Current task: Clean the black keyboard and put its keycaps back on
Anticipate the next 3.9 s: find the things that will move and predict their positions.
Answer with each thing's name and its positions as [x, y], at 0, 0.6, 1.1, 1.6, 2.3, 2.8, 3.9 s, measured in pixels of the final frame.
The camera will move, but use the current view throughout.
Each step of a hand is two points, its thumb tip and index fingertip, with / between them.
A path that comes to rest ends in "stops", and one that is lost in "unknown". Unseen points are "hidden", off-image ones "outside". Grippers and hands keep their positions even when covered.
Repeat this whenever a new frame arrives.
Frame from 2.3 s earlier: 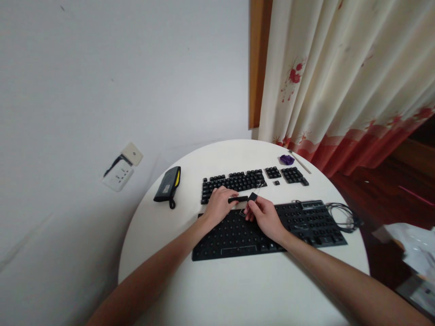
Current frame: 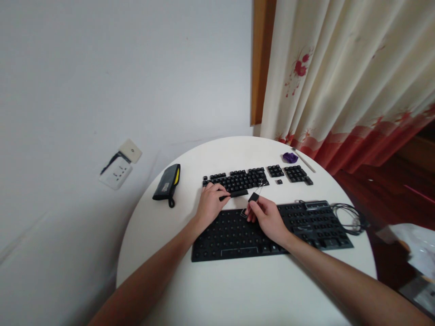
black wire keycap puller: [254, 197] [262, 193] [277, 186] [259, 235] [260, 243] [257, 228] [263, 219]
small black keycap: hidden hidden hidden [260, 256] [260, 256] [257, 249] [250, 224]
left hand: [229, 196]/[231, 196] [233, 201]/[237, 201] [247, 227]/[257, 216] [245, 231]/[254, 227] [250, 248]/[255, 250] [261, 260]/[259, 248] [251, 226]/[255, 219]
right hand: [249, 200]/[248, 211] [257, 194]/[254, 204] [272, 189]/[271, 197] [259, 240]/[268, 247] [263, 250]/[267, 255] [258, 237]/[260, 245] [261, 221]/[255, 226]

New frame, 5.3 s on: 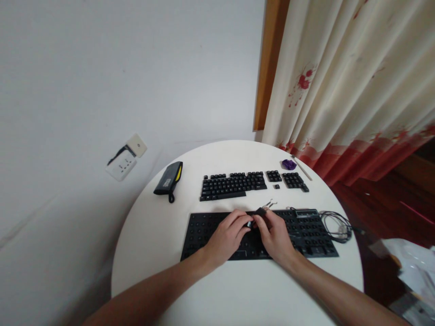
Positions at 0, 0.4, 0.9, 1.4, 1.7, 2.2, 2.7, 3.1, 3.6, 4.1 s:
black wire keycap puller: [260, 213] [259, 210] [268, 204] [277, 198] [278, 199] [277, 199] [276, 200] [276, 201] [275, 201] [273, 226]
small black keycap: [249, 224] [249, 226] [238, 211] [253, 195] [251, 196] [253, 196] [251, 195] stops
left hand: [248, 227]/[255, 220] [250, 231]/[257, 225] [243, 215]/[242, 211] [258, 198]/[256, 197] [258, 199]/[254, 196] [258, 199]/[255, 194] [256, 198]/[252, 189] [253, 197]/[251, 185] [251, 196]/[249, 183] [259, 214]/[265, 214]
right hand: [255, 216]/[255, 223] [255, 215]/[255, 222] [263, 207]/[260, 215] [273, 201]/[268, 207] [273, 202]/[268, 208] [272, 202]/[268, 209] [271, 203]/[267, 210] [271, 203]/[266, 210] [271, 203]/[267, 210] [271, 231]/[271, 237]

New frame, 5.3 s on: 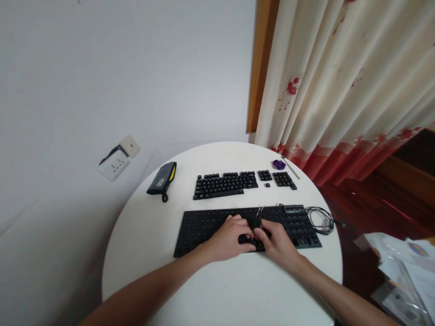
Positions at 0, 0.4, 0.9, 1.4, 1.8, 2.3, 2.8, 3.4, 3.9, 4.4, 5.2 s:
black wire keycap puller: [258, 224] [252, 214] [254, 203] [256, 203] [262, 200] [276, 194] [276, 193] [274, 194] [275, 200] [265, 227] [264, 230]
small black keycap: [254, 242] [242, 218] [245, 212] [244, 220] [241, 217] [246, 195] [247, 192] stops
left hand: [254, 250]/[252, 243] [247, 221]/[248, 218] [243, 217]/[247, 211] [245, 221]/[248, 222] [249, 222]/[248, 214] [249, 200]/[250, 193] [250, 195]/[251, 192] [248, 195]/[248, 184] [245, 194]/[247, 185] [254, 230]/[258, 234] [264, 253]/[257, 243]
right hand: [255, 228]/[257, 239] [250, 219]/[249, 225] [251, 206]/[249, 213] [251, 206]/[250, 214] [257, 202]/[254, 211] [271, 195]/[266, 203] [272, 195]/[266, 204] [270, 196]/[264, 205] [271, 203]/[270, 212] [263, 233]/[267, 240] [263, 236]/[261, 242]

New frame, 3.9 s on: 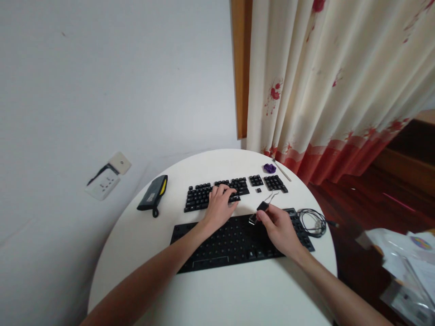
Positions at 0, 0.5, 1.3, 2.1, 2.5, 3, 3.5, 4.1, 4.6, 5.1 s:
black wire keycap puller: [262, 207] [255, 237] [254, 240] [255, 240] [259, 234] [264, 231] [264, 228] [266, 225] stops
small black keycap: [252, 254] [252, 254] [252, 254] [250, 252] [250, 246] [251, 241] [254, 242] [238, 218] [244, 199] [243, 196]
left hand: [236, 202]/[237, 193] [245, 240]/[250, 244] [256, 264]/[249, 254] [254, 262]/[248, 255] [256, 260]/[251, 249] [250, 245]/[255, 235] [252, 248]/[259, 242] [246, 224]/[242, 219] [249, 203]/[247, 199] [247, 200]/[246, 196]
right hand: [258, 211]/[259, 220] [253, 243]/[257, 250] [252, 246]/[252, 253] [252, 245]/[250, 253] [256, 239]/[254, 249] [258, 235]/[256, 242] [257, 233]/[257, 241] [261, 229]/[258, 239] stops

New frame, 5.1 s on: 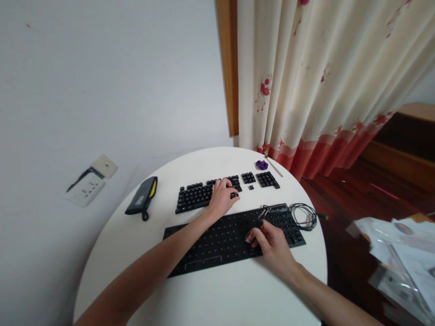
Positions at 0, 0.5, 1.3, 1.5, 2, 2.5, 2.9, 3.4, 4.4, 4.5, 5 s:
black wire keycap puller: [258, 223] [258, 224] [256, 241] [255, 247] [252, 235] [256, 228] [255, 235] [259, 228] [262, 222] stops
small black keycap: hidden hidden [254, 255] [254, 255] [252, 251] [248, 241] [246, 239] [248, 238] [234, 210] [236, 202] [243, 196]
left hand: [239, 198]/[238, 194] [237, 198]/[238, 188] [243, 238]/[255, 240] [244, 246]/[255, 247] [255, 259]/[255, 246] [256, 254]/[251, 244] [248, 242]/[251, 234] [247, 243]/[250, 234] [238, 213]/[241, 207] [240, 205]/[243, 202] [248, 196]/[247, 196]
right hand: [253, 228]/[250, 238] [254, 230]/[251, 240] [253, 245]/[254, 252] [252, 252]/[253, 259] [250, 241]/[252, 249] [254, 233]/[256, 243] [254, 237]/[249, 245] [255, 232]/[252, 239] [259, 227]/[256, 238] stops

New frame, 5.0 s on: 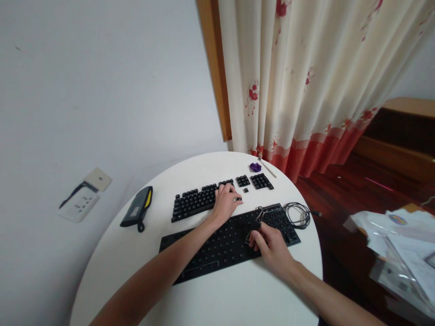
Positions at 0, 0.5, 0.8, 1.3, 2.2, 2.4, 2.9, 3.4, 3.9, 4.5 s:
black wire keycap puller: [256, 225] [255, 225] [255, 225] [255, 226] [258, 224] [249, 237] [244, 258] [243, 237] [247, 241] [250, 239]
small black keycap: hidden hidden hidden hidden [241, 267] [241, 267] [241, 267] [237, 259] stops
black keyboard base: [230, 239] [230, 239] [230, 239] [230, 239] [216, 250] stops
left hand: [243, 199]/[242, 199] [239, 201]/[238, 193] [238, 200]/[237, 192] [237, 200]/[242, 197] [239, 269]/[242, 230] [239, 275]/[240, 239] [246, 273]/[241, 257] [246, 266]/[243, 258] [244, 261]/[242, 250] [242, 258]/[244, 251]
right hand: [253, 231]/[252, 242] [252, 231]/[252, 243] [252, 231]/[251, 242] [252, 232]/[252, 244] [253, 229]/[255, 239] [246, 244]/[249, 251] [241, 265]/[243, 270] [242, 246]/[246, 256] [244, 249]/[243, 255] [245, 248]/[245, 254]

